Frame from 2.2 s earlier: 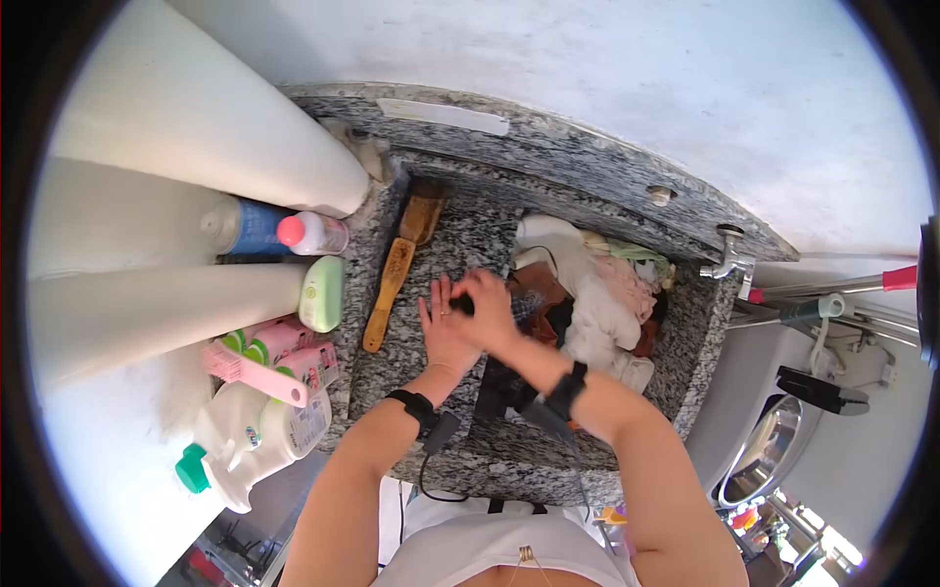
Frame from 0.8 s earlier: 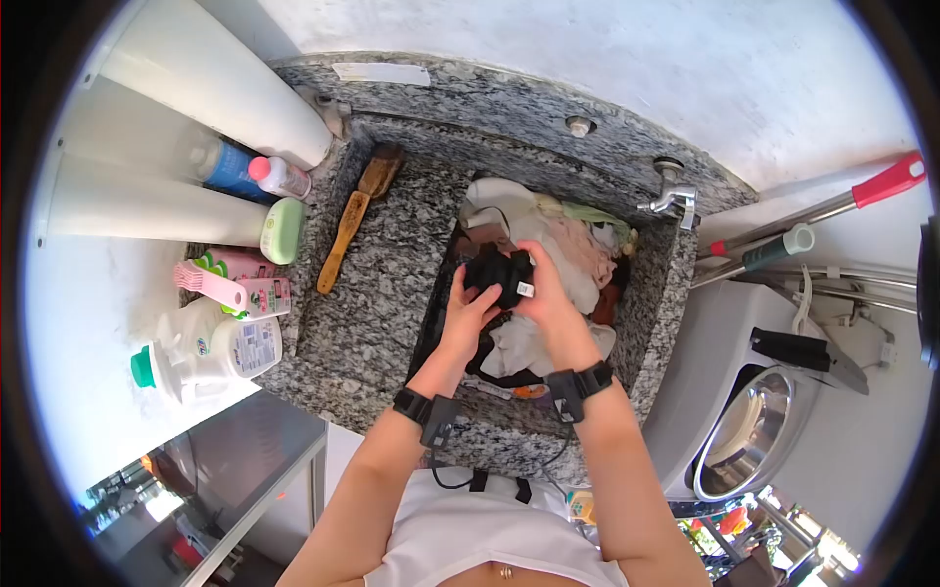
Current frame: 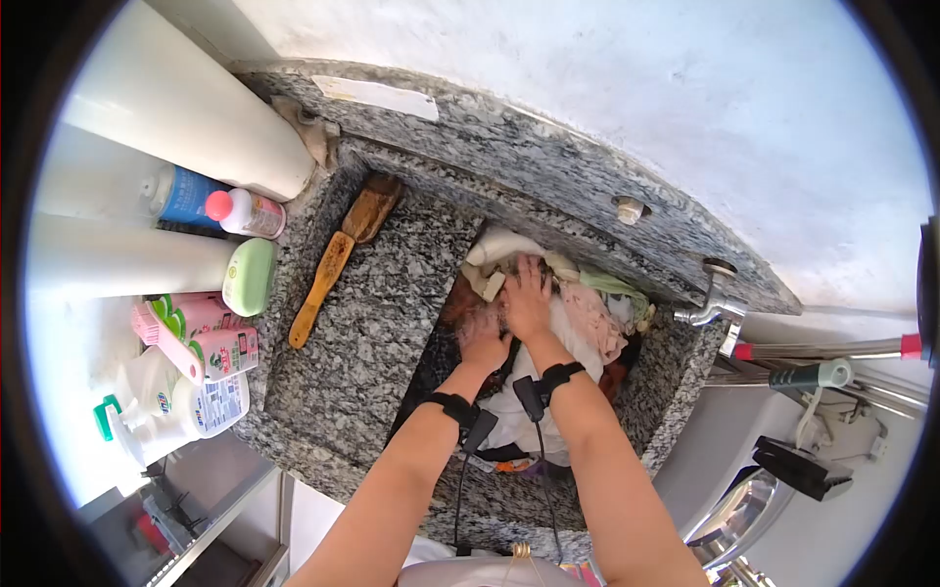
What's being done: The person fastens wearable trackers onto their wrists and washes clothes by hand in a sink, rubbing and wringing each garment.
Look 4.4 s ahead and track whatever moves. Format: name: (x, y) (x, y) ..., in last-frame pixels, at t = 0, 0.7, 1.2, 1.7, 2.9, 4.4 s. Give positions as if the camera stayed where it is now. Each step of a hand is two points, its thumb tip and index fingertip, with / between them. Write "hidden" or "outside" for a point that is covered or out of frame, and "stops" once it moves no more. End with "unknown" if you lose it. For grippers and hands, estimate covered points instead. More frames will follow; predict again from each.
small black garment: (504, 335) (479, 402) (386, 361) (375, 344) (397, 357) (503, 387)
left hand: (511, 338)/(489, 302) (461, 395)/(454, 366) (393, 403)/(336, 342) (400, 383)/(358, 334) (412, 391)/(382, 341) (470, 402)/(472, 382)
right hand: (510, 291)/(511, 271) (521, 367)/(516, 380) (388, 310)/(413, 280) (362, 307)/(369, 288) (388, 351)/(418, 315) (525, 358)/(527, 335)

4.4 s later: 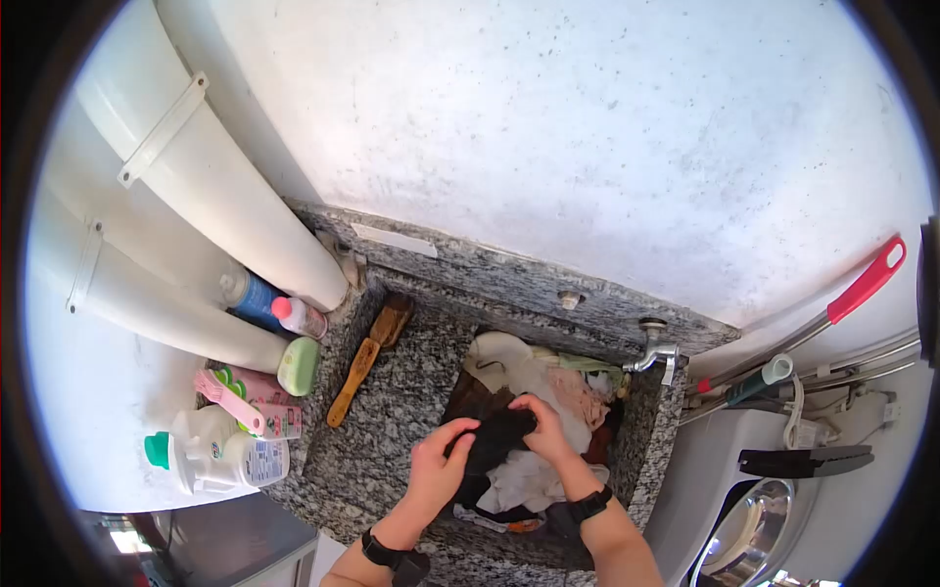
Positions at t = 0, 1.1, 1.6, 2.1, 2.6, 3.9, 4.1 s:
small black garment: (498, 436) (490, 437) (461, 508) (484, 488) (473, 501) (466, 541) (475, 529)
left hand: (471, 437)/(472, 424) (472, 452)/(486, 428) (454, 447)/(487, 466) (489, 499)/(500, 501) (465, 486)/(500, 510) (476, 541)/(490, 540) (500, 531)/(498, 523)
right hand: (516, 421)/(515, 402) (486, 443)/(486, 417) (461, 524)/(459, 502) (513, 462)/(506, 457) (515, 471)/(498, 461) (474, 495)/(460, 482) (453, 484)/(441, 483)

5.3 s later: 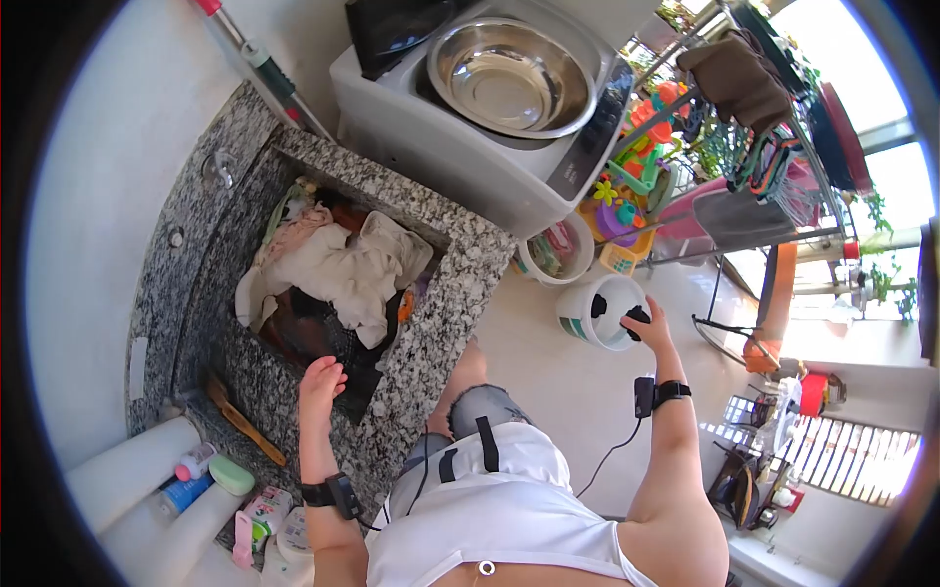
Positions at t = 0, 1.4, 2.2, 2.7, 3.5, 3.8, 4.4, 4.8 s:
dark plaid garment: (335, 335) (335, 335) (346, 364) (337, 365) (182, 360) (277, 378) (300, 399) (299, 396)
pale pink garment: (294, 235) (297, 234) (360, 250) (380, 259) stops
left hand: (334, 365)/(331, 357) (313, 377)/(309, 378) (337, 366)/(327, 364) (319, 394)/(315, 393) (142, 417)/(124, 398) (251, 433)/(247, 421) (252, 409)/(261, 405) (238, 400)/(244, 403)
right hand: (625, 320)/(642, 302) (282, 246)/(277, 234) (362, 292)/(358, 291) (324, 362)/(323, 357) (194, 315)/(236, 303) (246, 351)/(240, 345) (241, 400)/(252, 396) (245, 391)/(247, 383)

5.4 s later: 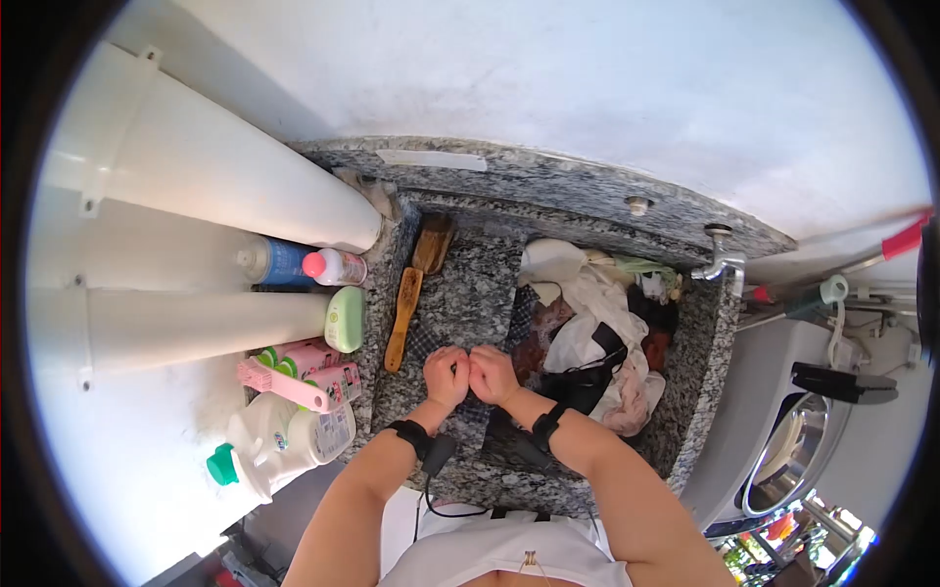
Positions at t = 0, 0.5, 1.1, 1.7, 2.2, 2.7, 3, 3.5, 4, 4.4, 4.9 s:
dark plaid garment: (467, 384) (549, 366) (594, 426) (627, 430) (646, 453) (627, 530) (613, 493) (603, 419) (604, 399) (614, 421) (612, 421)
left hand: (465, 354)/(465, 356) (522, 384)/(497, 359) (563, 437)/(533, 433) (613, 496)/(625, 490) (610, 469)/(611, 422) (626, 566)/(656, 542) (512, 483)/(518, 461) (514, 449)/(537, 433) (587, 352)/(590, 330) (586, 394)/(579, 392) (565, 380)/(543, 365)
right hand: (467, 365)/(472, 365) (622, 342)/(606, 343) (626, 406)/(632, 377) (714, 363)/(700, 346) (732, 412)/(736, 382) (657, 518)/(645, 490) (705, 480)/(724, 473) (670, 433)/(676, 416) (630, 449)/(652, 420) (666, 441)/(672, 441) (703, 481)/(700, 475)

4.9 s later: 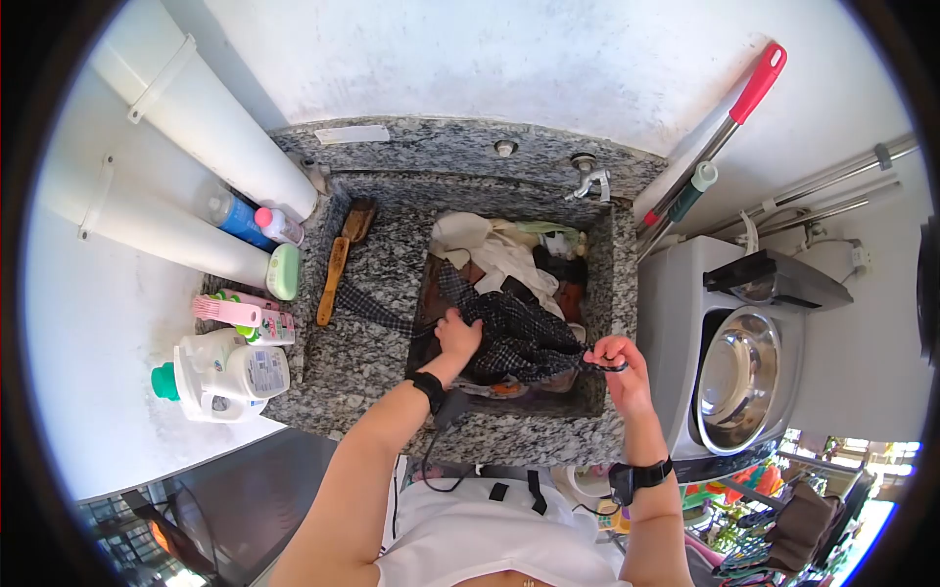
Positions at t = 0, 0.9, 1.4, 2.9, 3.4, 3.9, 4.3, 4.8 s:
dark plaid garment: (517, 338) (538, 337) (543, 341) (475, 263) (468, 271) (542, 117) (574, 130) (463, 256)
left hand: (477, 323)/(456, 312) (537, 357)/(539, 340) (520, 320)/(515, 294) (462, 293)/(449, 277) (430, 269)/(442, 252) (445, 102)/(513, 29) (487, 75)/(545, 25) (455, 294)/(454, 268)
right hand: (613, 360)/(610, 360) (633, 325)/(623, 322) (631, 340)/(629, 326) (465, 275)/(455, 254) (491, 259)/(503, 254) (613, 120)/(648, 128) (628, 126)/(643, 121) (474, 263)/(468, 246)

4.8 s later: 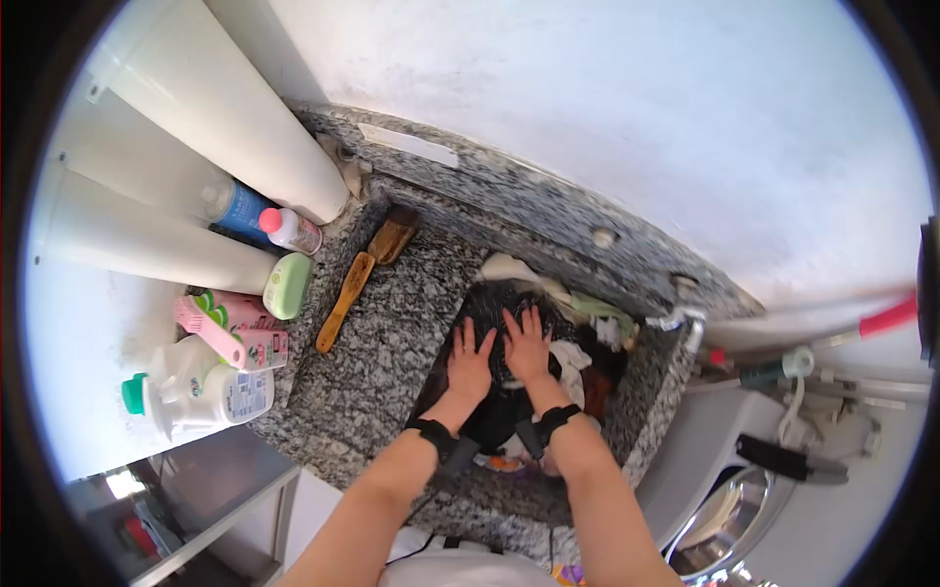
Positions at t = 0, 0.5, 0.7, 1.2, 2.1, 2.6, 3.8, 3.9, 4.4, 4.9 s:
dark plaid garment: (502, 320) (502, 307) (501, 321) (490, 380) (400, 330) (397, 338) (494, 315) (492, 311) (497, 331) (530, 447)
left hand: (480, 360)/(488, 331) (484, 339)/(480, 316) (496, 355)/(493, 327) (453, 415)/(477, 380) (436, 372)/(414, 328) (432, 356)/(411, 318) (498, 367)/(490, 329) (499, 366)/(485, 325) (471, 325)/(482, 354) (521, 405)/(536, 409)
right hand: (512, 332)/(512, 311) (503, 310)/(504, 299) (524, 342)/(516, 330) (517, 383)/(502, 369) (386, 356)/(404, 333) (391, 349)/(403, 335) (490, 326)/(504, 307) (490, 320)/(501, 303) (514, 337)/(525, 328) (540, 517)/(554, 504)

